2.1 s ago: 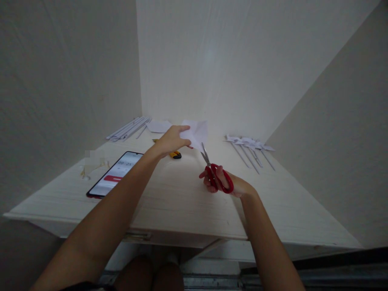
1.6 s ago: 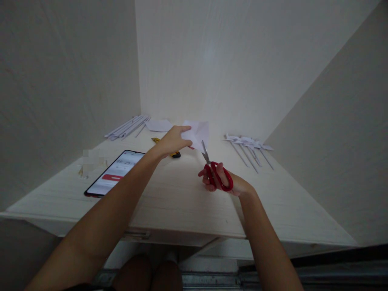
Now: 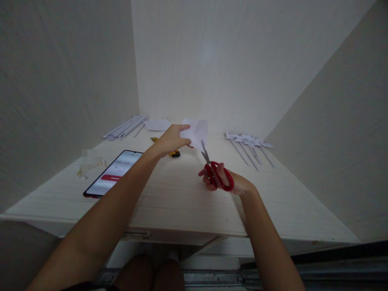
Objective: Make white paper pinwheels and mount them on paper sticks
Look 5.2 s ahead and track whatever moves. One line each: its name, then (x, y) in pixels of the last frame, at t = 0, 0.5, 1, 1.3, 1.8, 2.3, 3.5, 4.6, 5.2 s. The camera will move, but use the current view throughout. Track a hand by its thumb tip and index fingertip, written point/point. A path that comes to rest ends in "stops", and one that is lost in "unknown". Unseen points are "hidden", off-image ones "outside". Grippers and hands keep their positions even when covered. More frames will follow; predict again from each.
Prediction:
right hand: (219, 161)/(203, 176) (218, 160)/(203, 176) (219, 161)/(204, 176) (219, 161)/(203, 177) (218, 161)/(204, 176) (216, 161)/(205, 177) (212, 162)/(210, 177) (211, 161)/(210, 177) (210, 162)/(212, 178)

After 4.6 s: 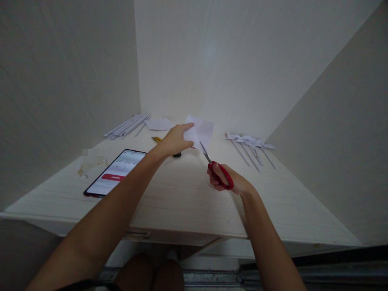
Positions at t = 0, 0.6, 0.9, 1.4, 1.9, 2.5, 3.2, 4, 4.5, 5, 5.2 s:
red-handled scissors: (215, 168) (214, 168) (214, 168) (214, 168) (214, 169) (214, 168) (229, 156) (237, 154) (223, 160) (220, 163) (218, 165)
creased white paper square: (199, 132) (199, 132) (199, 132) (199, 133) (199, 135) (197, 135) (204, 154) (222, 141) (204, 127) (200, 122) (199, 125)
left hand: (192, 143)/(193, 124) (193, 143)/(194, 124) (193, 143)/(194, 124) (193, 144)/(193, 124) (192, 144)/(194, 125) (190, 144)/(191, 127) (192, 156)/(209, 137) (216, 150)/(217, 159) (197, 136)/(198, 144) (192, 131)/(193, 138) (191, 131)/(193, 138)
right hand: (213, 162)/(211, 177) (212, 162)/(214, 179) (211, 162)/(214, 179) (210, 163)/(213, 179) (210, 163)/(215, 181) (212, 165)/(214, 180) (218, 154)/(219, 156) (227, 150)/(229, 158) (218, 158)/(214, 163) unknown

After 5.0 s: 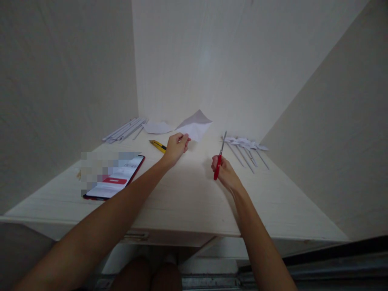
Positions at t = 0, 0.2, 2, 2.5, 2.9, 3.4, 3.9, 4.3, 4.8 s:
creased white paper square: (195, 126) (194, 128) (206, 135) stops
left hand: (188, 135)/(189, 141) (187, 134)/(189, 141) (198, 141)/(197, 149) stops

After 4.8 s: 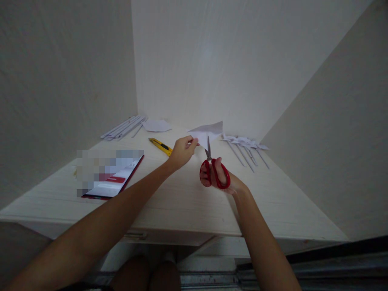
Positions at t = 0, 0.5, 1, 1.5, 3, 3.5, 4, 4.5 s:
right hand: (219, 155)/(206, 172) (216, 156)/(207, 173) (214, 156)/(207, 174) stops

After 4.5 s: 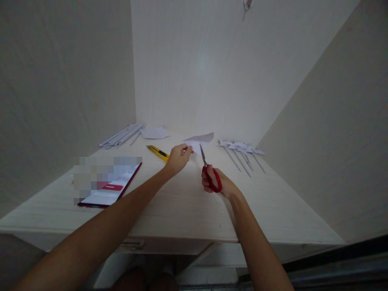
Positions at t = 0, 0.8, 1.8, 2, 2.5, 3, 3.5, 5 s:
red-handled scissors: (209, 171) (225, 160) (224, 161) (221, 161) (213, 167) (211, 168) (206, 173) (206, 173)
creased white paper square: (199, 142) (201, 157) (206, 148) (200, 143) (193, 138) (190, 134) (196, 134) (194, 136)
left hand: (193, 147)/(192, 154) (190, 154)/(186, 159) (199, 154)/(195, 164) (194, 150)/(191, 158) (185, 147)/(188, 153) (184, 144)/(185, 152) (189, 144)/(191, 151) (190, 146)/(191, 152)
right hand: (207, 164)/(206, 179) (211, 161)/(219, 161) (215, 159)/(217, 160) (214, 159)/(214, 163) (204, 168)/(207, 168) (201, 172)/(203, 167) (207, 167)/(194, 178) (204, 170)/(197, 178)

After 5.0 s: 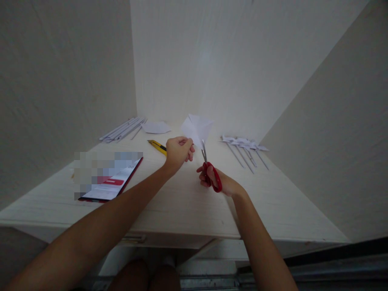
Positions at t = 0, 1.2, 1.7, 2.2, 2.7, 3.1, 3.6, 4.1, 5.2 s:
right hand: (207, 166)/(199, 174) (208, 162)/(199, 172) (208, 161)/(199, 173) (207, 161)/(200, 174) (205, 162)/(203, 175) (206, 162)/(204, 176) (205, 162)/(205, 176) stops

